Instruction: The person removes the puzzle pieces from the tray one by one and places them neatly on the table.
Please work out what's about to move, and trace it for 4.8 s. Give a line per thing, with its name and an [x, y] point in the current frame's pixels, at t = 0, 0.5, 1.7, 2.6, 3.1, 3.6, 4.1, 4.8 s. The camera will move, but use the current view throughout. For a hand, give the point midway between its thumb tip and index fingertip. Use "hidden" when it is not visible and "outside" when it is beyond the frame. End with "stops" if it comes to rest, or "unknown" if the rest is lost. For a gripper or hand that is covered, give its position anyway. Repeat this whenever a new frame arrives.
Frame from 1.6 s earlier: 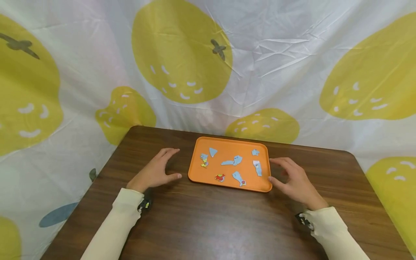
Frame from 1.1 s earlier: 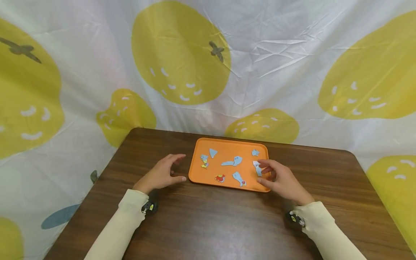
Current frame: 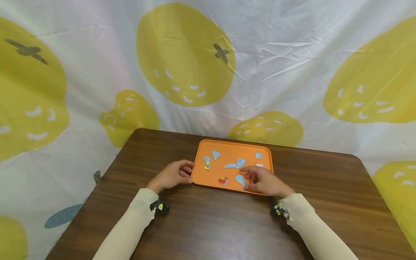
light blue puzzle piece with red spot: [241, 181] [241, 181] [241, 179] [225, 188] [209, 194] [198, 196] [186, 200] [185, 203]
right hand: [242, 177] [241, 177] [241, 176] [227, 183] [213, 188] [202, 190] [193, 194] [191, 195]

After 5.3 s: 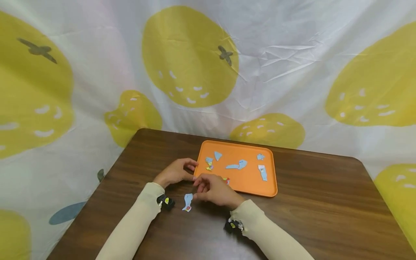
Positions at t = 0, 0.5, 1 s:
right hand: [197, 188] [209, 180] [218, 174]

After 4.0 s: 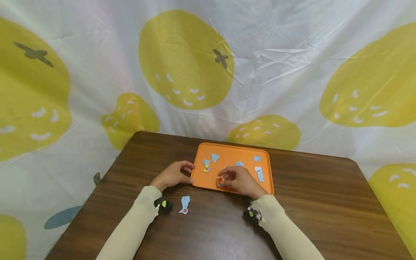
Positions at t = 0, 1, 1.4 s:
red and yellow puzzle piece: [220, 182] [212, 192] [206, 197]
right hand: [221, 177] [213, 186] [209, 192]

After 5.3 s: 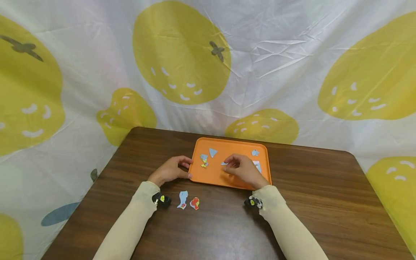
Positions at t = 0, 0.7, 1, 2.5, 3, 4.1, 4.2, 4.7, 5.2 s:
light blue teardrop-shaped puzzle piece: hidden [237, 161] [237, 161] [237, 166] [238, 165] [230, 176] [229, 177] [226, 182] [219, 190]
right hand: [225, 164] [235, 159] [236, 157] [237, 162] [237, 161] [232, 169] [231, 170] [228, 175] [222, 183]

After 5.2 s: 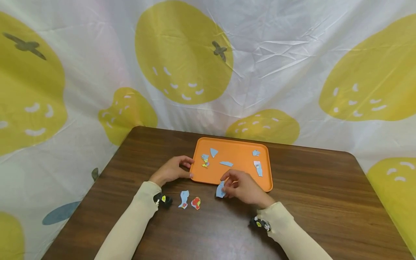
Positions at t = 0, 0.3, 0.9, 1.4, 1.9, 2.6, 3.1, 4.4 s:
light blue teardrop-shaped puzzle piece: [220, 190] [216, 194] [209, 203] stops
right hand: [224, 182] [220, 187] [211, 194] [211, 194] [213, 190] [221, 177] [232, 167] [256, 162]

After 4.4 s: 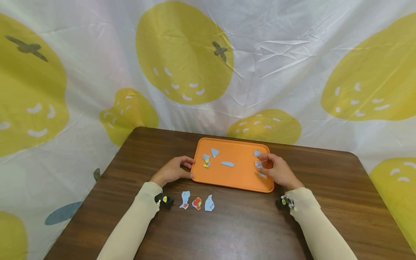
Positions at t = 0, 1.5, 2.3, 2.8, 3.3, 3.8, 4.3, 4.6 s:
long blue and white puzzle piece: [259, 168] [259, 169] [260, 169] [257, 170] [251, 175] [242, 183] [233, 191] [228, 197]
right hand: [257, 162] [256, 165] [255, 165] [253, 164] [247, 169] [240, 175] [232, 183] [227, 189]

